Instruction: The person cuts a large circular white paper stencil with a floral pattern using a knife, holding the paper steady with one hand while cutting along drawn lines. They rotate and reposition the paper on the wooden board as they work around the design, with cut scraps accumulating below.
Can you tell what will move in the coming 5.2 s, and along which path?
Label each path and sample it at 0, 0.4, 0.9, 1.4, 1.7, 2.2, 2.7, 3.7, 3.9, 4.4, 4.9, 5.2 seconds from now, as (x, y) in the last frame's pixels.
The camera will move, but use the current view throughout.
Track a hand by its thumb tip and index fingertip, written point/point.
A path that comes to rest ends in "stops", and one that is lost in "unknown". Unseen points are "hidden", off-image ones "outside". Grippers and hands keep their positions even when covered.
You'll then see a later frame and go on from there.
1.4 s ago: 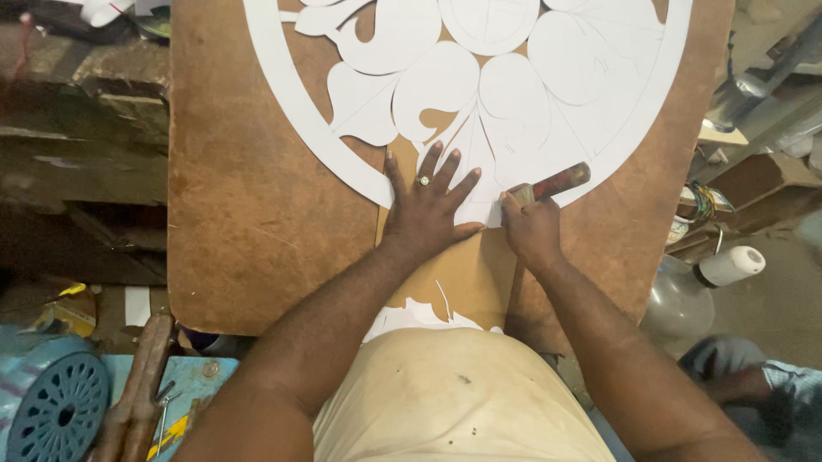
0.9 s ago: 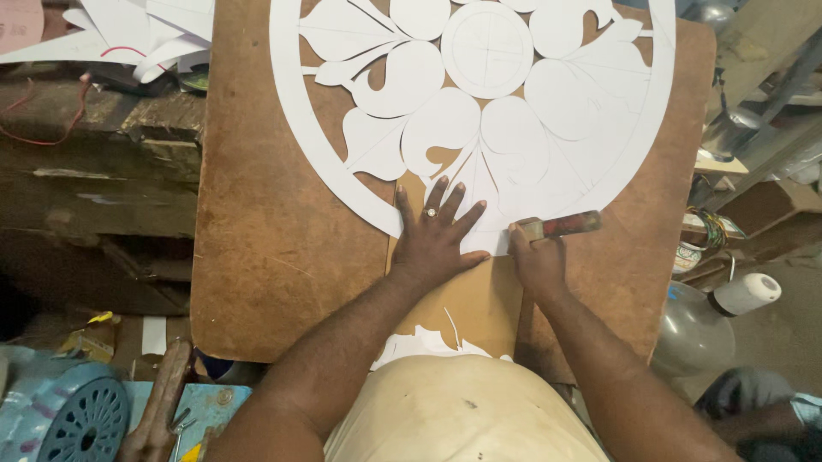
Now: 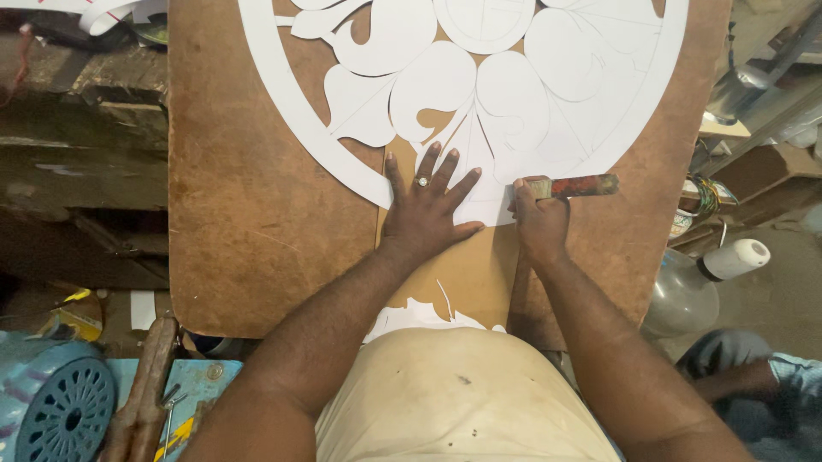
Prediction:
circular white floral paper stencil: (475, 80) (475, 80) (475, 80) (475, 80) (475, 80) (461, 64) (424, 92) stops
red-handled cutting knife: (569, 187) (565, 180) (558, 186) (586, 199) (633, 218) (661, 156) (627, 168) (568, 166) stops
left hand: (480, 230)/(478, 171) (481, 230)/(479, 170) (481, 230)/(479, 170) (479, 231)/(477, 172) (477, 230)/(476, 173) (483, 233)/(484, 181) (491, 207)/(497, 165) (481, 199)/(486, 152) (481, 199)/(483, 146) (480, 197)/(476, 140) (481, 194)/(477, 139) (477, 187)/(477, 139)
right hand: (519, 180)/(510, 201) (516, 179)/(511, 188) (510, 189)/(508, 198) (536, 188)/(528, 199) (600, 189)/(585, 192) (615, 136)/(602, 145) (577, 150)/(571, 151) (521, 161)/(512, 172) stops

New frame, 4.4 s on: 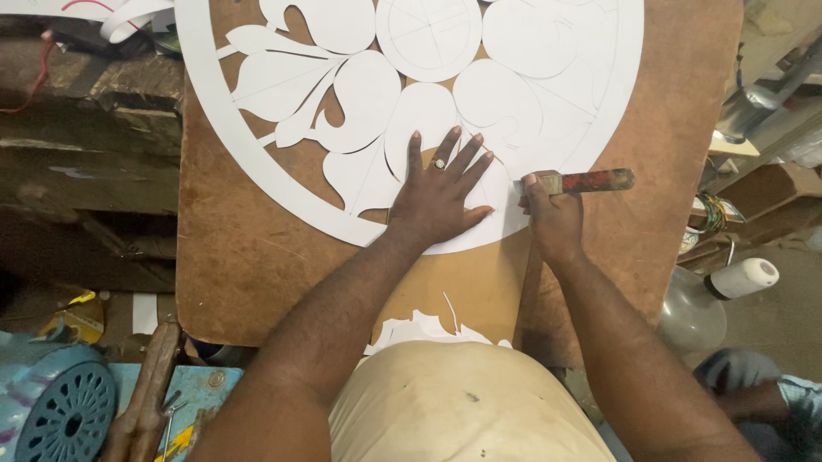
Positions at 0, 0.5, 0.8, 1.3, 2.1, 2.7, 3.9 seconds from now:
red-handled cutting knife: (578, 182) (581, 181) (579, 179) (574, 174) (570, 170) (571, 178) (570, 199)
right hand: (531, 178)/(521, 186) (533, 178)/(524, 187) (531, 178)/(524, 189) (528, 173)/(521, 181) (523, 175)/(518, 185) (524, 181)/(518, 195) (521, 195)/(512, 221)

